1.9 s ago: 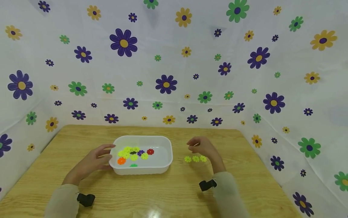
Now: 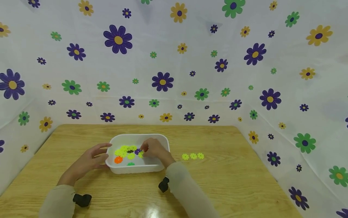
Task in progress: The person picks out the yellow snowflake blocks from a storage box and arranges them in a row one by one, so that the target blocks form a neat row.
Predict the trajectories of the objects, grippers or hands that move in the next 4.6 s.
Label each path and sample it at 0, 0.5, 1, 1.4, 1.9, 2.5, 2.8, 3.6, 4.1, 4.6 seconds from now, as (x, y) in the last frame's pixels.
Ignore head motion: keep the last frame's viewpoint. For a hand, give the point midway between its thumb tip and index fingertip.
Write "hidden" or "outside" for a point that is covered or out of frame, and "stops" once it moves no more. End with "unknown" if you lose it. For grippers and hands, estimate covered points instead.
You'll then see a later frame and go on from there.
yellow snowflake block: (141, 155) (140, 155) (140, 155) (142, 152) (146, 151) (156, 149) (161, 148) (183, 148) (194, 150) (203, 152)
right hand: (144, 152) (144, 153) (144, 152) (145, 149) (150, 147) (159, 145) (164, 145) (185, 144) (195, 146) (205, 148)

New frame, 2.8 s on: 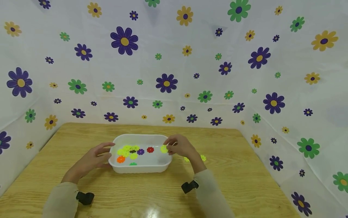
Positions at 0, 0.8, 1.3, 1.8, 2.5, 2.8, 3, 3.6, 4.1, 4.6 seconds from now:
yellow snowflake block: (164, 149) (185, 150) (196, 152) (205, 154) (210, 157) stops
right hand: (167, 145) (188, 146) (198, 148) (207, 150) (212, 153) (212, 154) (213, 154) (213, 155) (212, 155) (210, 151)

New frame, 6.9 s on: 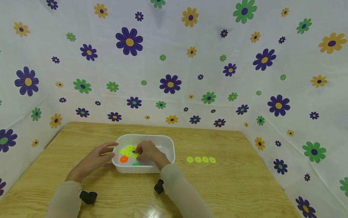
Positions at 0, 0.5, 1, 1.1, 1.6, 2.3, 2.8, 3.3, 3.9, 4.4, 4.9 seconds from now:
yellow snowflake block: (135, 156) (136, 156) (137, 157) (137, 158) (140, 157) (164, 149) (182, 148) (200, 149) (212, 153) (216, 155) (218, 156)
right hand: (139, 155) (139, 155) (139, 156) (139, 157) (143, 154) (167, 147) (184, 146) (201, 146) (213, 150) (217, 152) (219, 154)

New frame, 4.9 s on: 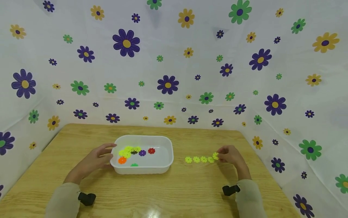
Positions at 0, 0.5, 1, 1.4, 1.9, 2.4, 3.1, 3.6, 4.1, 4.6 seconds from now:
right hand: (217, 153) (219, 156) (219, 157) (220, 157) (220, 157) (213, 152) (174, 144) (151, 147) (140, 149) (140, 151)

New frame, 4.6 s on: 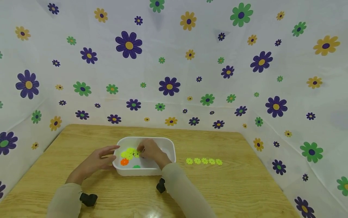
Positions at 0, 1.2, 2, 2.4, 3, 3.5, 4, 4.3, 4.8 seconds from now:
yellow snowflake block: (137, 153) (137, 157) (149, 151) (159, 150) (175, 151) (189, 152) (204, 154) (211, 154) (215, 155)
right hand: (141, 152) (140, 153) (151, 148) (160, 147) (177, 147) (191, 148) (205, 150) (212, 151) (217, 152)

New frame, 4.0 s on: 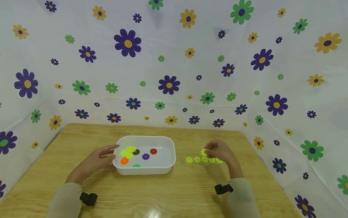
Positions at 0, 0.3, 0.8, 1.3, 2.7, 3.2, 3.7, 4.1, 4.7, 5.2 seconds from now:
yellow snowflake block: (204, 153) (211, 153) (215, 154) (220, 155) (226, 160) stops
right hand: (205, 149) (212, 149) (217, 151) (222, 151) (227, 157) (226, 157) (227, 157) (227, 157) (220, 152) (198, 145)

